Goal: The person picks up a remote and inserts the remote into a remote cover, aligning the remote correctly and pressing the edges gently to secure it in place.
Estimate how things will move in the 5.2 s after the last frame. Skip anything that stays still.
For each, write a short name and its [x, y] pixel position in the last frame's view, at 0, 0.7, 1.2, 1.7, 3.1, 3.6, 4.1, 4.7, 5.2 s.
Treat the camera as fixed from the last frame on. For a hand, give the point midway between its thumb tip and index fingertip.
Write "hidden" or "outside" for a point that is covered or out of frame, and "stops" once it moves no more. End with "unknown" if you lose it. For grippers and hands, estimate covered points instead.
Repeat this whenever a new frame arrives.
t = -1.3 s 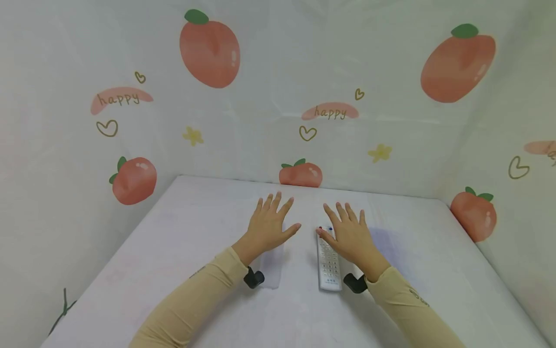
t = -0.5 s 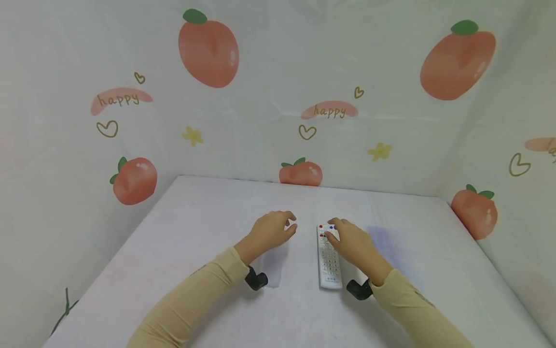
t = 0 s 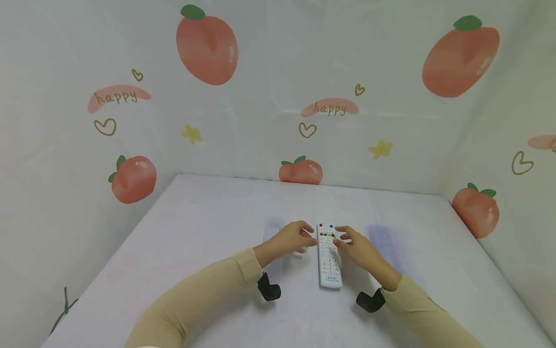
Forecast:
white remote control: [328, 255] [328, 255] [327, 253] [321, 241] [322, 226] [322, 229] [321, 232] [319, 235] [319, 237]
left hand: [315, 239] [323, 249] [322, 248] [314, 234] [313, 232] [313, 229] [314, 221] [313, 225] [313, 228]
right hand: [333, 238] [333, 248] [332, 247] [328, 236] [324, 228] stops

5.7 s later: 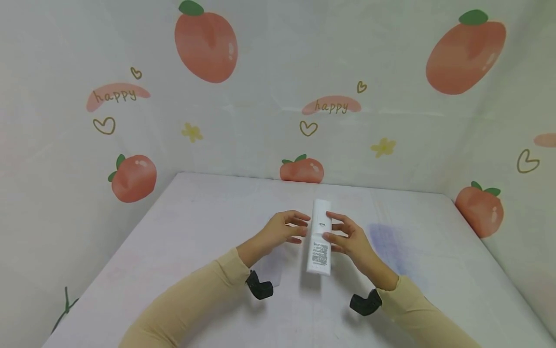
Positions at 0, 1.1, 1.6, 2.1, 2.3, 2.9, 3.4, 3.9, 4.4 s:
white remote control: [321, 236] [319, 236] [318, 237] [313, 232] [308, 223] [297, 207] [292, 205] [294, 208] [293, 210]
left hand: [307, 226] [267, 227] stops
right hand: [323, 225] [322, 226] [321, 226] [316, 222] [313, 213] [307, 202] [301, 203] stops

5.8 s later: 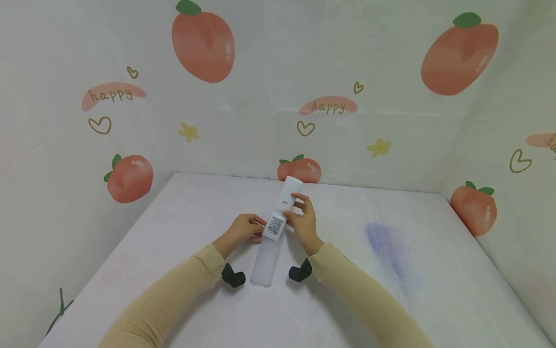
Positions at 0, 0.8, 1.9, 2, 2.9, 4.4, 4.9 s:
white remote control: [282, 209] [279, 210] [278, 212] [278, 212] [279, 214] [290, 191] [293, 194]
translucent remote cover: [268, 252] [267, 252] [267, 255] [267, 255] [269, 256] [288, 239] [295, 240]
left hand: [262, 229] [261, 229] [261, 228] [261, 228] [268, 226] [283, 208] [286, 210]
right hand: [285, 205] [280, 203] [279, 205] [279, 205] [280, 206] [300, 215] [304, 214]

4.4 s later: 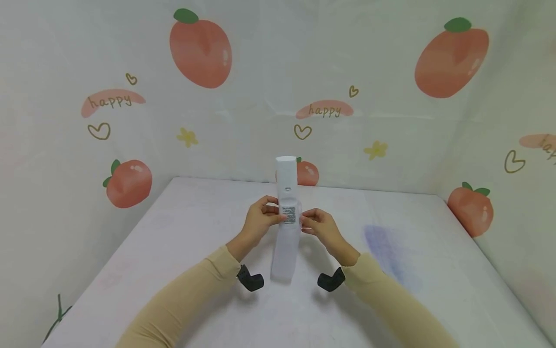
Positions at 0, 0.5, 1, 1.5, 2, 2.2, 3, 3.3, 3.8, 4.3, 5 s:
white remote control: [288, 194] [291, 197] [298, 200] [309, 200] [304, 203] [303, 200] [301, 199] [297, 197] [299, 198] [300, 201] [309, 202]
translucent remote cover: [286, 242] [293, 242] [296, 245] [300, 241] [294, 248] [291, 245] [297, 245] [296, 242] [302, 243] stops
left hand: [281, 211] [283, 213] [289, 216] [287, 219] [287, 221] [286, 217] [294, 214] [292, 213] [294, 215] [294, 217] [290, 218]
right hand: [298, 218] [302, 217] [299, 211] [305, 211] [302, 215] [300, 214] [303, 208] [309, 213] [311, 211] [302, 206] [306, 209]

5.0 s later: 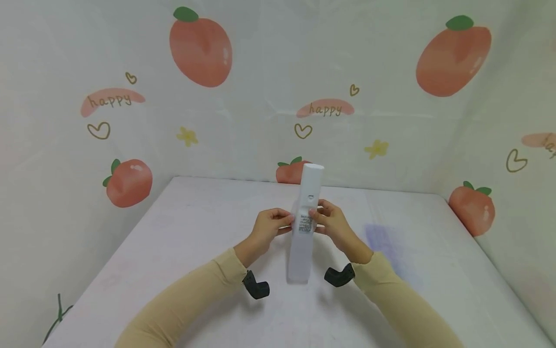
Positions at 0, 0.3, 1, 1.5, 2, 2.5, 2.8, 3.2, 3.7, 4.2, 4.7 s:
white remote control: [309, 201] [307, 201] [307, 198] [305, 198] [299, 195] [302, 195] [299, 196] [306, 198] [312, 199] [306, 204] [306, 199]
left hand: [291, 218] [290, 212] [296, 207] [297, 210] [293, 206] [295, 206] [293, 208] [298, 209] [295, 217] [292, 217] [299, 210]

